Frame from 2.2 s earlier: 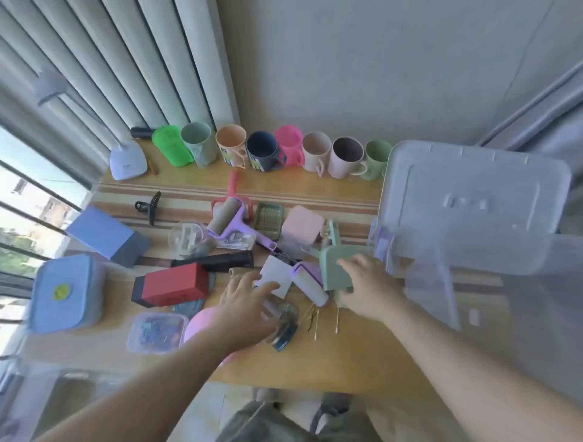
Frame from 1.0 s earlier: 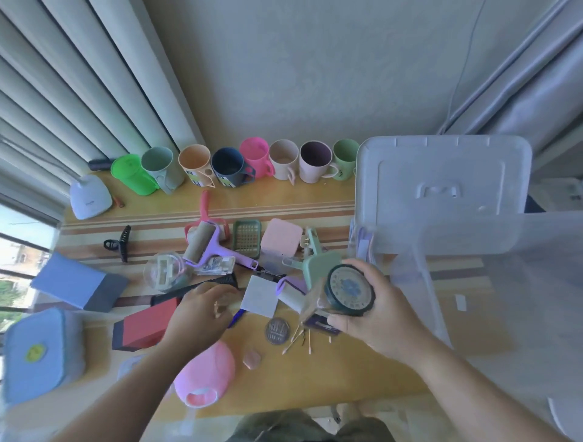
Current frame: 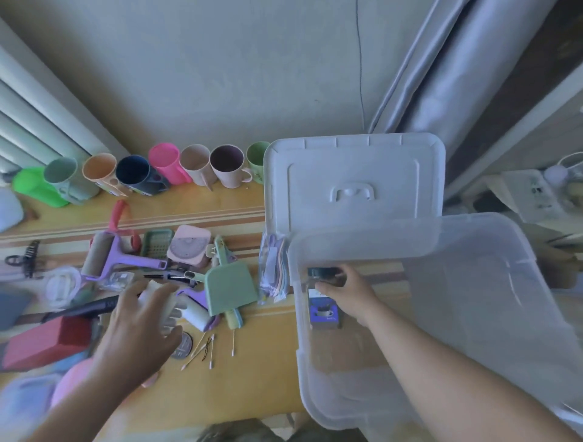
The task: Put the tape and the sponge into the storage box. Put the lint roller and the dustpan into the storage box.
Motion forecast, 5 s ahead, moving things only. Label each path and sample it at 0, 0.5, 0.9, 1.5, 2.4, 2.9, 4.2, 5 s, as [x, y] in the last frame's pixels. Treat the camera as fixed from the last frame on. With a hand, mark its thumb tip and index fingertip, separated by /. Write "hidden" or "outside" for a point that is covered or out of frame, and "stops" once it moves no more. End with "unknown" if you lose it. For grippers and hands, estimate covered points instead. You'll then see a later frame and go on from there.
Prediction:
white lattice box: [164, 308] [311, 288] [368, 308] [355, 301] [350, 302] stops
small green dustpan: [230, 285] [230, 285] [230, 285] [230, 285] [219, 282] [243, 302] [403, 286] [388, 292]
purple lint roller with white roll: [197, 308] [197, 308] [197, 308] [197, 308] [178, 317] [127, 330] [340, 294] [367, 331]
left hand: [175, 337]/[175, 293] [319, 316]/[309, 251] [364, 274]/[363, 294] [274, 298]/[278, 279] [175, 341]/[166, 302] [135, 359]/[124, 321] [345, 279]/[334, 281] [378, 310]/[375, 286]
right hand: [316, 288]/[328, 275] [347, 295]/[342, 267] [367, 343]/[380, 276] [359, 322]/[359, 280] [209, 278]/[217, 255] [208, 284]/[222, 260] [429, 307]/[438, 297] [390, 323]/[383, 297]

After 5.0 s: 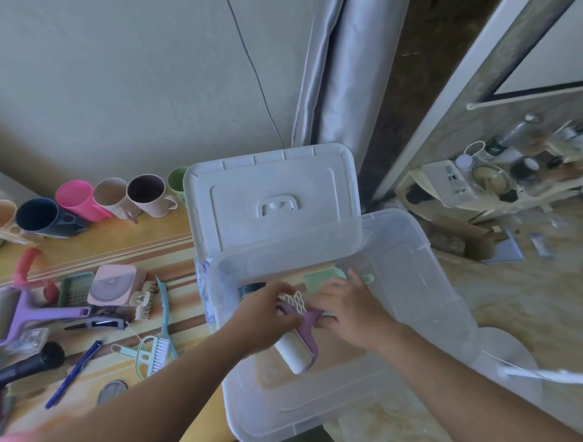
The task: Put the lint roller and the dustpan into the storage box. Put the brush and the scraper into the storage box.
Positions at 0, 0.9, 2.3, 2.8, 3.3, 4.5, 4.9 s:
purple lint roller with white roll: [299, 339] [313, 302] [296, 293] stops
black cylindrical tool: [27, 366] [27, 366] [15, 378] [15, 378] [12, 350] [281, 314] [306, 329]
small green hand brush: [149, 355] [149, 355] [149, 355] [136, 364] [94, 347] [326, 303] [328, 307]
left hand: [299, 318]/[296, 295] [213, 328]/[230, 296] outside [5, 396]/[12, 373] outside [271, 335]/[273, 319] [295, 345]/[306, 323]
right hand: [316, 327]/[307, 303] [331, 307]/[327, 276] [143, 371]/[134, 332] [137, 350]/[140, 352] [94, 343]/[90, 337] [328, 303]/[341, 319] [309, 341]/[309, 318]

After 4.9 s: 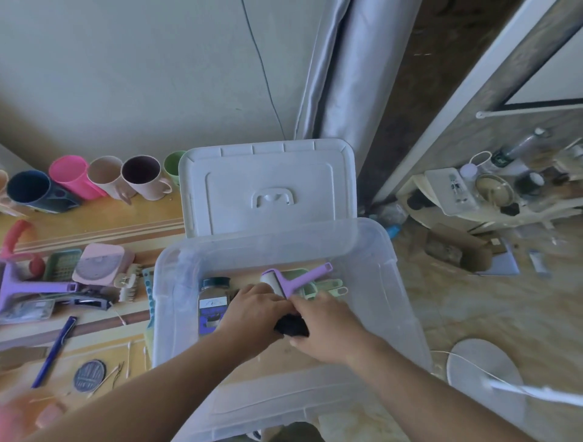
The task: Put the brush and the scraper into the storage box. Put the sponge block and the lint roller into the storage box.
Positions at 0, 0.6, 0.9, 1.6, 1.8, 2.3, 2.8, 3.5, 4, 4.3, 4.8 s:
black cylindrical tool: [290, 324] [353, 306] [350, 308] [350, 300] stops
red box with dark end: outside outside outside outside outside outside outside [194, 295] [254, 351] [255, 366] [260, 364]
purple lint roller with grey-brown roll: [11, 287] [11, 287] [11, 287] [11, 287] [11, 287] [13, 286] [4, 291] [279, 258] [303, 307] [289, 317] [259, 302]
left hand: [277, 339]/[290, 317] [250, 356]/[263, 337] [238, 367]/[250, 350] [49, 343]/[50, 306] outside outside outside [145, 337]/[149, 282] [222, 386]/[233, 333] [218, 377]/[227, 350] [229, 362]/[253, 346]
right hand: [291, 336]/[294, 313] [350, 315]/[357, 270] [352, 326]/[349, 278] [118, 299]/[110, 272] [88, 295]/[82, 272] [39, 299]/[33, 278] [38, 298]/[31, 297] [303, 286]/[298, 283] [335, 330]/[334, 329] [318, 325]/[314, 325] [287, 305]/[280, 299]

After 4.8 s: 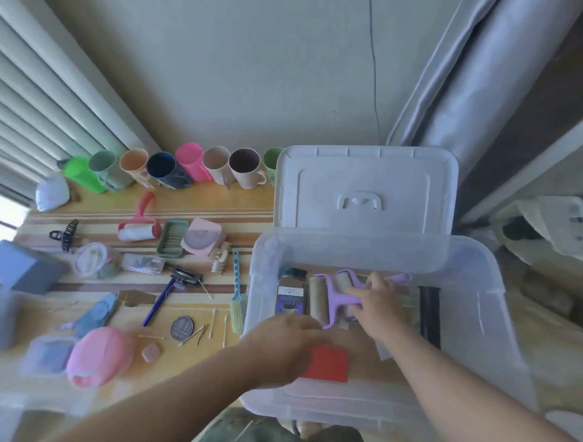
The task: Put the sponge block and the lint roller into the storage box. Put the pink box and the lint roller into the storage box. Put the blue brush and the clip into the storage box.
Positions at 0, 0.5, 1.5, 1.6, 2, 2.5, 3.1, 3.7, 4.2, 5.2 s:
pink square box: [203, 237] [203, 237] [191, 236] [186, 231] [197, 228] [354, 290] [371, 342] [374, 355] stops
red lint roller: [139, 226] [139, 226] [139, 226] [137, 227] [137, 229] [229, 258] [321, 350] [311, 349] [300, 352] [300, 352]
blue long-handled brush: [237, 293] [237, 293] [237, 293] [237, 293] [237, 293] [237, 293] [237, 293] [237, 293] [237, 293] [227, 284]
left hand: [304, 349]/[327, 340] [231, 281]/[231, 256] [107, 257]/[114, 230] [115, 248]/[120, 217] [142, 237]/[137, 225] [229, 287]/[231, 252] [325, 359]/[342, 343] [302, 357]/[311, 335] [217, 285]/[224, 272] [151, 300]/[146, 298]
right hand: [357, 310]/[351, 302] [288, 268]/[292, 241] [185, 253]/[190, 213] [178, 249]/[183, 208] [183, 252]/[192, 198] [334, 321]/[355, 263] [373, 379]/[374, 329] [352, 315]/[378, 290] [323, 274]/[324, 249] [225, 306]/[233, 293]

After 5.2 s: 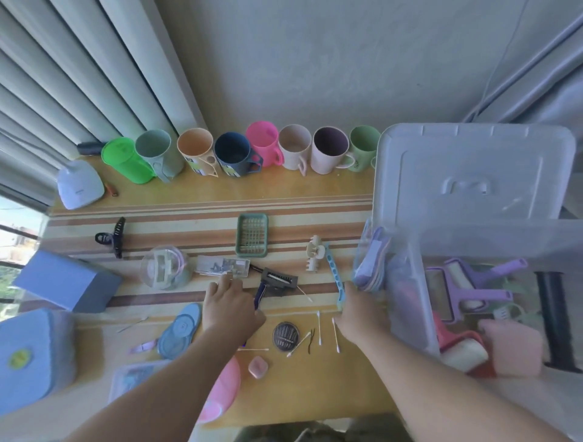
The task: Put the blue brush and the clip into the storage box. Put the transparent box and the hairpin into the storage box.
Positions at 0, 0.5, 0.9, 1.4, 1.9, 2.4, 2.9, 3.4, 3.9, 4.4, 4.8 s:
blue long-handled brush: [338, 284] [387, 219] [534, 295] [520, 311] [527, 298] stops
dark blue stick clip: [258, 299] [301, 270] [446, 269] [507, 319] [506, 327] [515, 286] [484, 283] [490, 285] stops
round transparent container: [166, 268] [166, 268] [166, 268] [166, 268] [166, 268] [166, 268] [166, 268] [166, 268] [166, 268] [172, 266] [189, 238]
cream hair claw clip: [315, 253] [315, 253] [315, 253] [315, 253] [315, 253] [315, 253] [315, 253] [315, 253] [305, 258] [318, 253] [329, 249]
left hand: [258, 309]/[244, 306] [306, 279]/[296, 286] [460, 279]/[442, 284] [527, 335]/[496, 328] [522, 335]/[498, 331] [473, 330]/[483, 310] [473, 342]/[471, 313] [315, 295]/[317, 277] [177, 314]/[172, 279] [188, 285]/[172, 233] [202, 264]/[187, 206]
right hand: [341, 309]/[344, 293] [407, 257]/[401, 247] [563, 327]/[562, 324] [559, 350]/[571, 351] [534, 338]/[527, 338] [542, 301]/[546, 310] [519, 298]/[504, 277] [404, 251]/[395, 225] [293, 269]/[298, 258] [319, 262]/[314, 246] [326, 262]/[333, 227]

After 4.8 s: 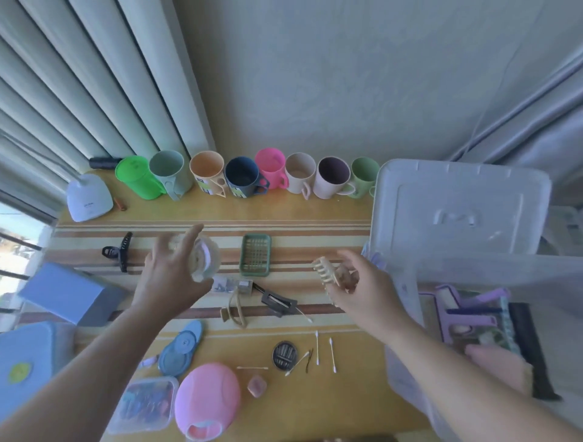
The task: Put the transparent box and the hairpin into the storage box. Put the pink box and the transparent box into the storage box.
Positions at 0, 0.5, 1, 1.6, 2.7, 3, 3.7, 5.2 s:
round transparent container: [198, 257] [448, 292] [494, 358] [509, 381] [492, 380] stops
cream hair claw clip: [332, 273] [512, 307] [545, 347] [549, 342] [473, 348] hidden hidden hidden
round pink container: [208, 401] [208, 401] [208, 401] [208, 401] [208, 401] [208, 401] [203, 403] [485, 306]
small rectangular transparent box: [143, 405] [143, 405] [143, 405] [143, 405] [143, 405] [143, 405] [143, 405] [521, 362]
left hand: [212, 283]/[201, 228] [489, 346]/[494, 259] [519, 390]/[550, 346] [507, 395]/[576, 373] [446, 351]/[455, 317] [413, 338]/[404, 298] outside/[142, 376] [517, 395]/[505, 326]
right hand: [330, 287]/[336, 254] [521, 324]/[529, 300] [561, 368]/[555, 338] [569, 359]/[560, 330] [477, 345]/[467, 336] [467, 322]/[455, 301] [216, 432]/[184, 373] [477, 335]/[486, 292]

